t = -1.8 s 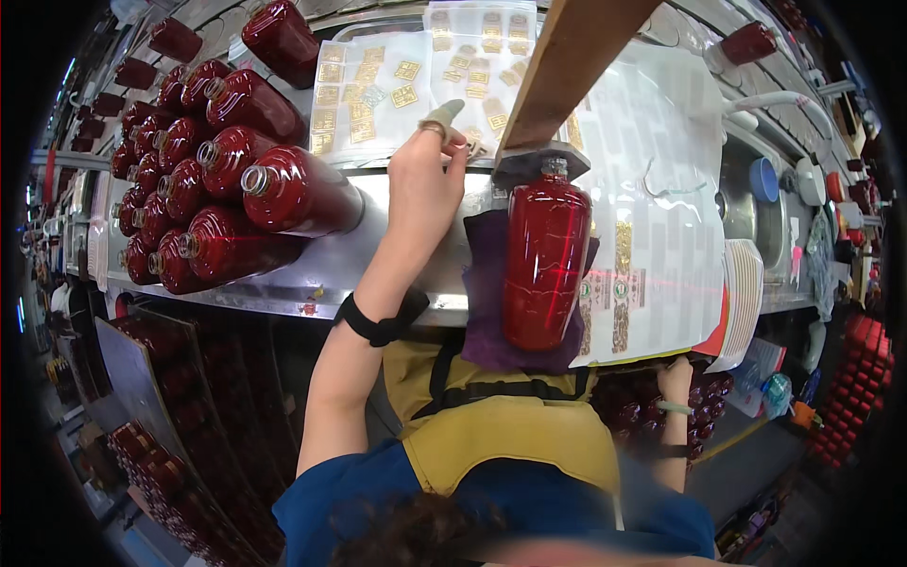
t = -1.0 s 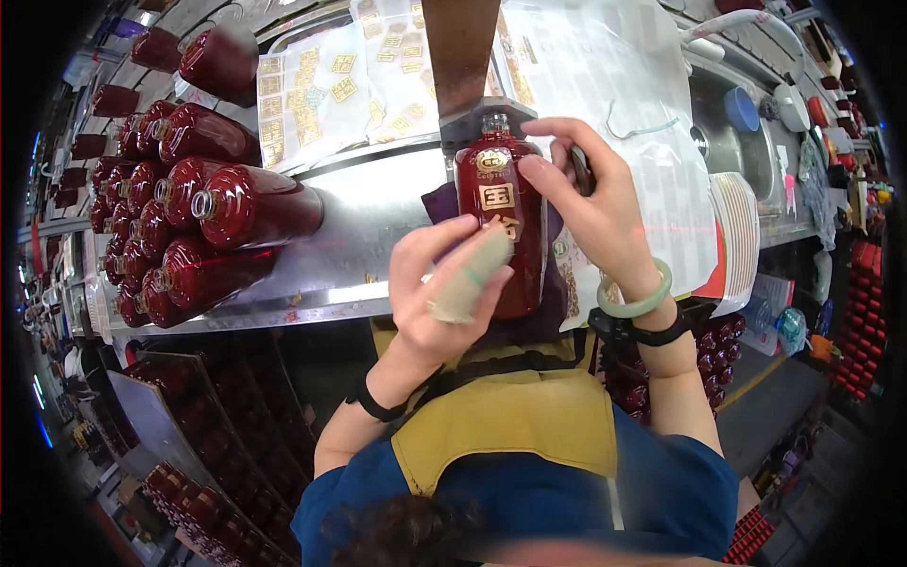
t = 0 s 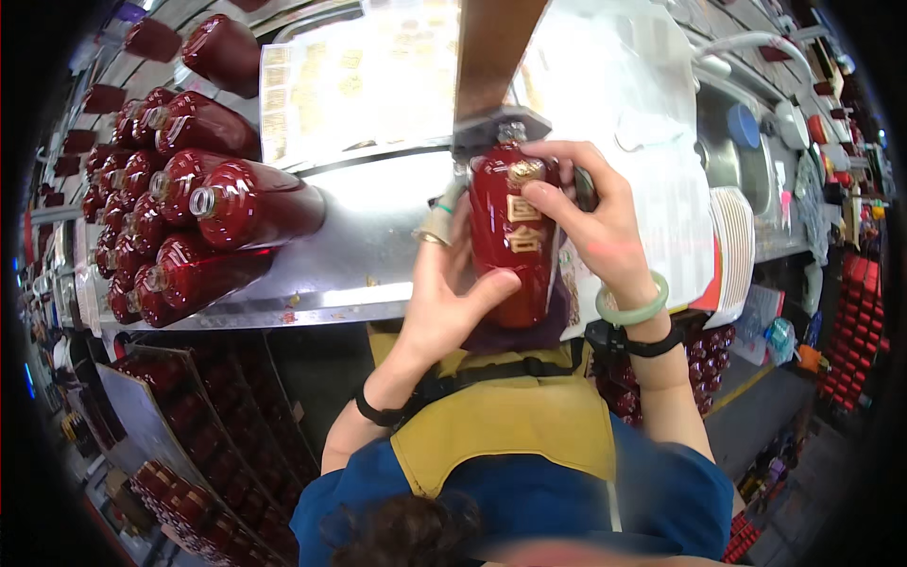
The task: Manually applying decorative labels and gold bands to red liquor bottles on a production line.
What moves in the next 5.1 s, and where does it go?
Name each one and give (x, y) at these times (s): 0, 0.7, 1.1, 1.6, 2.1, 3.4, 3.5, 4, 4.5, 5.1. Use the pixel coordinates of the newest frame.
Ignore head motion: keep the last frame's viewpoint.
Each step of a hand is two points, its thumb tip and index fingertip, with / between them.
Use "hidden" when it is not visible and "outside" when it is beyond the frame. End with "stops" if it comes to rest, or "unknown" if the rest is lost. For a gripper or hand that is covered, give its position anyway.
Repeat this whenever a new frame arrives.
translucent sheet of gold character decals: (422, 68) (422, 68) (422, 68) (422, 68) (422, 68) (422, 68) (422, 68) (424, 49) (414, 38) (422, 42)
left hand: (518, 274)/(460, 183) (446, 205)/(408, 146) (452, 203)/(426, 173) (468, 205)/(427, 149) (470, 203)/(423, 133) (470, 202)/(439, 153) (471, 203)/(440, 154) (449, 173)/(413, 135) (379, 15)/(358, 4) (378, 2)/(379, 4)
right hand: (530, 194)/(532, 158) (588, 57)/(585, 54) (491, 52)/(480, 47) (447, 96)/(441, 87) (437, 74)/(430, 57) outside outside (438, 1)/outside outside outside

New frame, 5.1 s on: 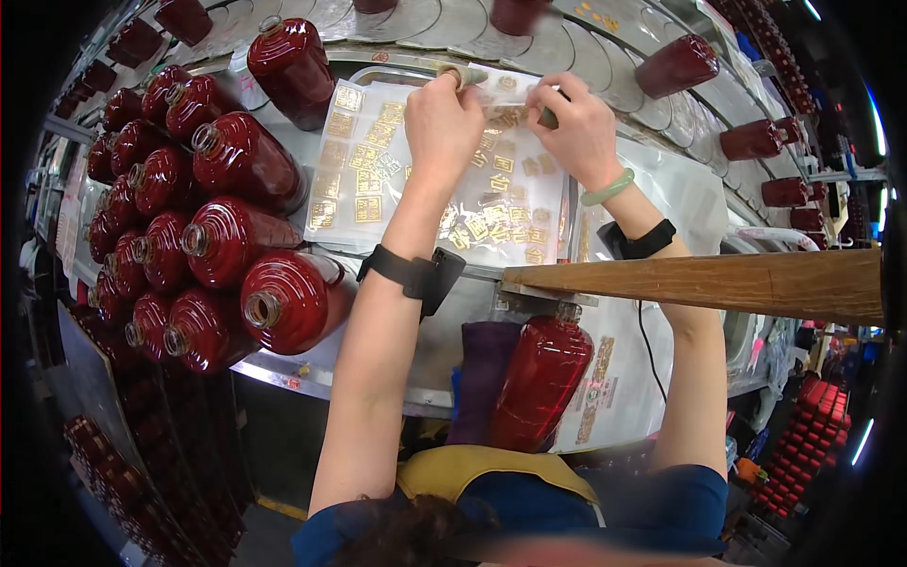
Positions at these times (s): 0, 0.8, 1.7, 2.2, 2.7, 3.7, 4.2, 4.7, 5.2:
translucent sheet of gold character decals: (507, 167) (461, 221) (527, 197) (535, 207) (543, 203) (522, 150) (521, 161) (509, 156) (625, 210)
left hand: (471, 87)/(468, 87) (476, 134)/(478, 113) (482, 123)/(475, 99) (538, 152)/(529, 129) (488, 147)/(499, 116) (437, 191)/(433, 168) (451, 213)/(434, 207) (431, 191)/(425, 187) (531, 130)/(532, 130)
right hand: (538, 111)/(540, 106) (496, 160)/(504, 133) (508, 143)/(507, 123) (531, 130)/(518, 119) (471, 122)/(474, 100) (518, 81)/(511, 62) (537, 76)/(526, 65) (525, 65)/(514, 57) (637, 89)/(621, 72)

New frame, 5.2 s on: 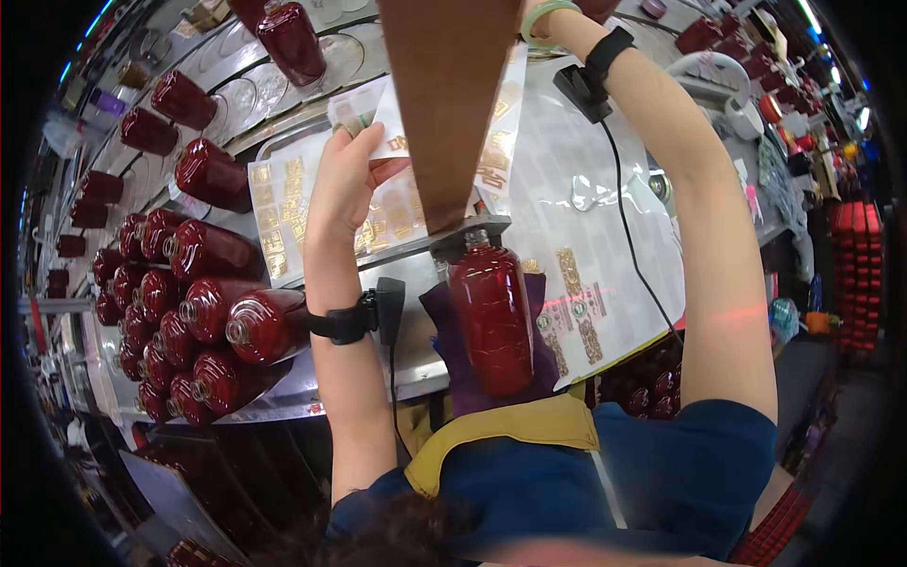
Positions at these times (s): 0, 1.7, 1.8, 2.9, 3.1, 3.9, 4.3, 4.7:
translucent sheet of gold character decals: (489, 135) (620, 273) (621, 272) (636, 257) (634, 254) (653, 264) (651, 258) (723, 229)
left hand: (376, 126)/(387, 124) (539, 362)/(551, 328) (541, 362)/(553, 327) (612, 335)/(616, 327) (619, 328)/(625, 319) (639, 270)/(637, 253) (617, 223)/(617, 204) (645, 219)/(627, 188)
right hand: (468, 36)/(453, 31) (660, 322)/(648, 338) (662, 323)/(650, 337) (677, 269)/(673, 276) (656, 197)/(655, 188) (672, 269)/(674, 252) (688, 261)/(687, 253) (757, 248)/(757, 241)

